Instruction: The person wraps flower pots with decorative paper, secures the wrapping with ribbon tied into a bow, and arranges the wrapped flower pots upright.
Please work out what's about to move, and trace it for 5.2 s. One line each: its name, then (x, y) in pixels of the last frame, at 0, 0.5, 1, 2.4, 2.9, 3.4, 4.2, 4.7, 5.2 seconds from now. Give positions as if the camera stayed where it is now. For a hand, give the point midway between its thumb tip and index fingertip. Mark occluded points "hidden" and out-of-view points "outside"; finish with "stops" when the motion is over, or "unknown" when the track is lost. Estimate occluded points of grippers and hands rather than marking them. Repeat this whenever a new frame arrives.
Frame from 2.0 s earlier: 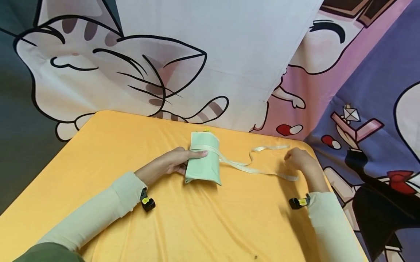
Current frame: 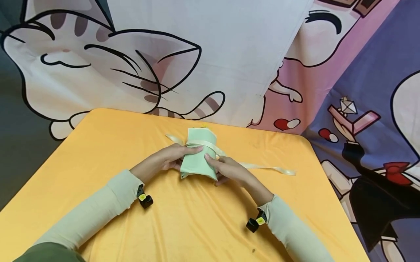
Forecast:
cream satin ribbon: (209, 145) (208, 144) hidden (202, 145) (203, 145) (204, 144) (202, 144) stops
right hand: (205, 164) (198, 159) (199, 162) (200, 163) (198, 163) (203, 164) (214, 144) (207, 141) (210, 141)

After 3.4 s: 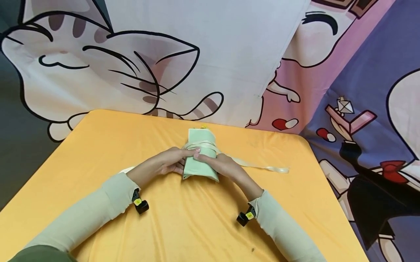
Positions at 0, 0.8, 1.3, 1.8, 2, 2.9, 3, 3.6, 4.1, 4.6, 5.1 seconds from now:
right hand: (202, 164) (213, 144) (206, 141) (209, 141) (209, 141) (206, 146) (207, 146) (210, 145) (208, 143) (217, 155) (229, 152)

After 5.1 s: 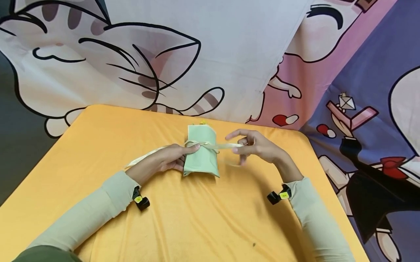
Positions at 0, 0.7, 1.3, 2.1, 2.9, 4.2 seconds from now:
left hand: (197, 154) (196, 154) (194, 157) (188, 150) (175, 151) (183, 146)
right hand: (230, 149) (233, 147) (210, 146) (214, 155) (227, 160) (205, 146)

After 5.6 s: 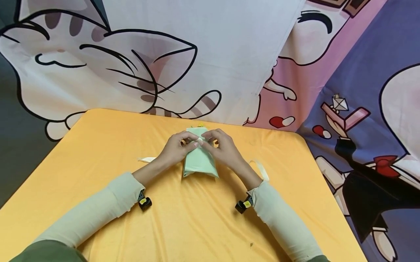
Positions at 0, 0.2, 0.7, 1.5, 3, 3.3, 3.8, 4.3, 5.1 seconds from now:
left hand: (198, 143) (197, 141) (196, 145) (194, 145) (196, 145) (196, 145) (191, 138) (169, 128) (170, 130)
right hand: (200, 141) (200, 141) (210, 144) (253, 160) (196, 145) stops

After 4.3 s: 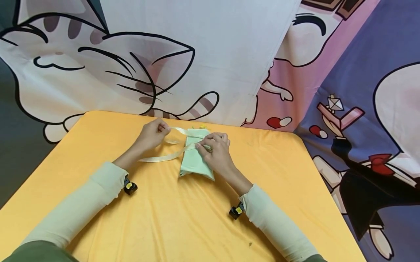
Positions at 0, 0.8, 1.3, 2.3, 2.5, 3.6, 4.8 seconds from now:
cream satin ribbon: (191, 142) (193, 141) (192, 142) (195, 146) (196, 146) (197, 146) (202, 148)
left hand: (167, 130) (169, 132) (182, 142) (195, 139) (194, 142) (196, 146) (197, 145)
right hand: (195, 147) (196, 146) (196, 146) (196, 145) (196, 146) (198, 144) (210, 157)

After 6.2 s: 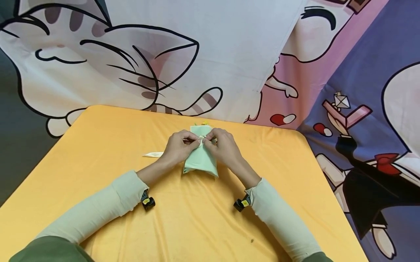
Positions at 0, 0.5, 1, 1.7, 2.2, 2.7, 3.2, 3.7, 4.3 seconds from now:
left hand: (199, 141) (199, 143) (199, 144) (199, 146) (199, 147) (199, 145) (194, 140) (185, 141) (185, 141)
right hand: (205, 140) (201, 137) (202, 139) (203, 138) (202, 138) (206, 137) (216, 140) (222, 145) (224, 148)

